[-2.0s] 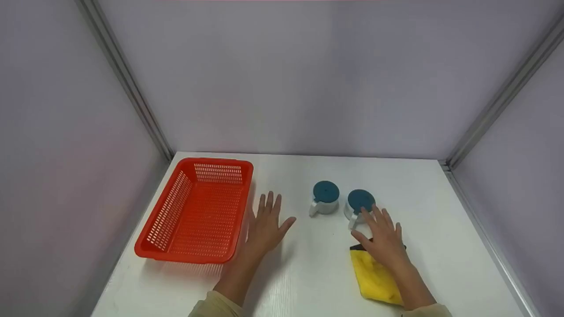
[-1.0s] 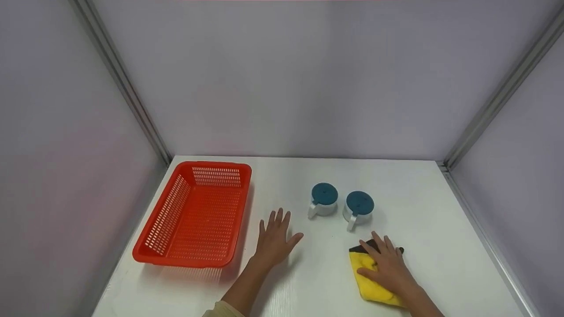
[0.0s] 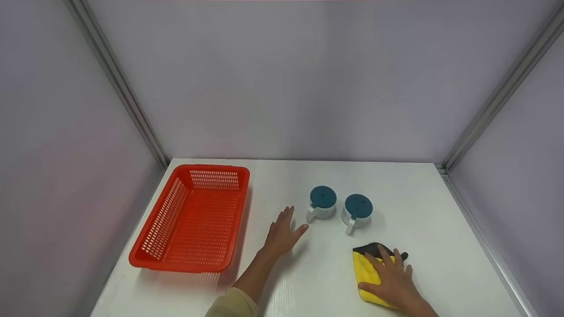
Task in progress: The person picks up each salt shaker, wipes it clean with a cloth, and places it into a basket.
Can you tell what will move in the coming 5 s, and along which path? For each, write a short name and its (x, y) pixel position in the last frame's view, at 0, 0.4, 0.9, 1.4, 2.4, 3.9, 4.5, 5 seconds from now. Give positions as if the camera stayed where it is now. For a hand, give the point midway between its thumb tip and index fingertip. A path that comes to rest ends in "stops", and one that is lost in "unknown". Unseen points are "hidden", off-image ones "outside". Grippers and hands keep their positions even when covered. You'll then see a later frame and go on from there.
salt shaker with teal lid: (323, 203) (323, 203) (323, 203) (323, 203) (318, 209) (308, 220) stops
yellow cloth: (377, 276) (376, 274) (376, 273) (376, 273) (375, 264) (382, 257) (383, 254) (378, 254)
left hand: (299, 216) (302, 213) (306, 207) (310, 208) (308, 218) (299, 232) stops
right hand: (361, 269) (360, 267) (361, 266) (361, 266) (368, 254) (384, 236) (385, 242) (376, 247)

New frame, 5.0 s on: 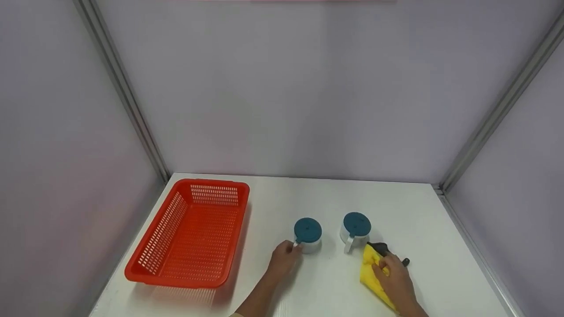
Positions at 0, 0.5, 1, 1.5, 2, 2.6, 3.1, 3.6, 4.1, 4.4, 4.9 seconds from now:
salt shaker with teal lid: (308, 236) (307, 235) (306, 236) (305, 236) (305, 236) (305, 237) (305, 236) (303, 242) stops
yellow cloth: (376, 273) (378, 276) (379, 275) (378, 267) (376, 270) (376, 270) (378, 267) (371, 268) (364, 263) (359, 261) (355, 260)
left hand: (298, 248) (298, 246) (297, 246) (293, 242) (295, 242) (295, 243) (294, 244) (290, 245) (285, 243) stops
right hand: (374, 266) (373, 276) (374, 275) (376, 259) (376, 265) (376, 266) (376, 261) (369, 260) (363, 254) (358, 252) (353, 251)

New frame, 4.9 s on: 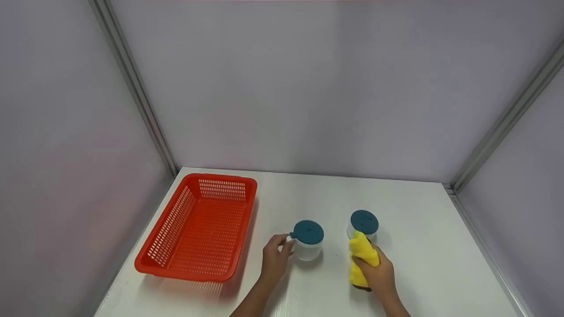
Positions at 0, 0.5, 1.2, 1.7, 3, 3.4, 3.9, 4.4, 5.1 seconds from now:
yellow cloth: (362, 258) (350, 252) (340, 245) (335, 247) (335, 251) (335, 251) (334, 253) (326, 252) (320, 252)
right hand: (360, 249) (348, 243) (337, 237) (333, 240) (332, 243) (335, 242) (333, 243) (327, 241) (321, 242)

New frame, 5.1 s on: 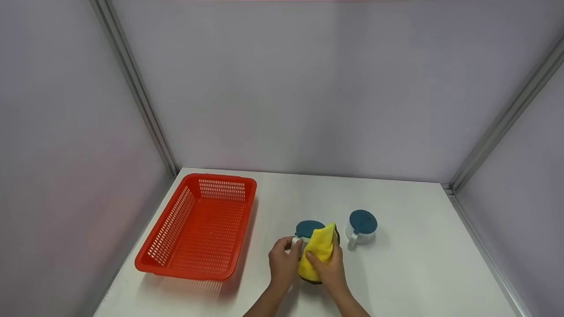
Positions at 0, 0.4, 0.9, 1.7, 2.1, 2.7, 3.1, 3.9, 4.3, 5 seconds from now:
yellow cloth: (319, 251) (322, 250) (320, 251) (328, 251) (332, 253) (333, 254) (336, 253) (326, 255) (332, 253) (336, 254)
right hand: (320, 242) (319, 243) (321, 240) (327, 242) (330, 241) (332, 241) (335, 240) (322, 244) (330, 239) (336, 241)

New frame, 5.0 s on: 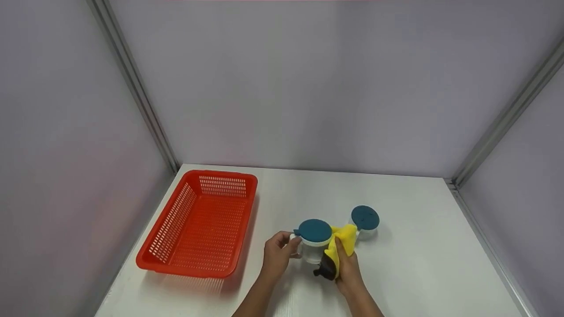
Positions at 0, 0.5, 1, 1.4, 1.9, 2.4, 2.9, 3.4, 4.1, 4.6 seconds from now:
left hand: (299, 239) (299, 239) (302, 240) (298, 236) (296, 232) stops
right hand: (338, 237) (340, 238) (340, 235) (333, 237) (336, 233) (329, 234) (324, 236) (334, 229) (336, 227) (327, 235)

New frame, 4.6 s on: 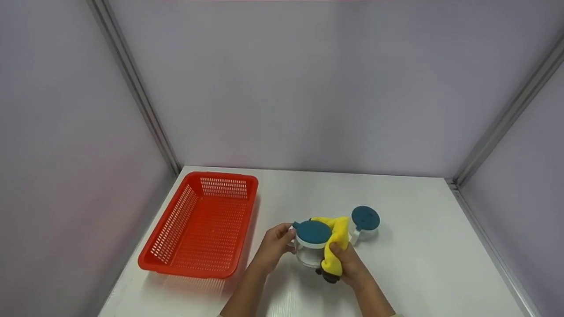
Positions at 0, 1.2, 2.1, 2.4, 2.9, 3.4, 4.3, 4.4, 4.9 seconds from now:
salt shaker with teal lid: (312, 242) (314, 242) (317, 248) (314, 248) (311, 245) (314, 239) (316, 232) (317, 231) (314, 227)
yellow cloth: (335, 247) (338, 248) (339, 253) (337, 252) (334, 250) (333, 248) (327, 242) (326, 241) (322, 238)

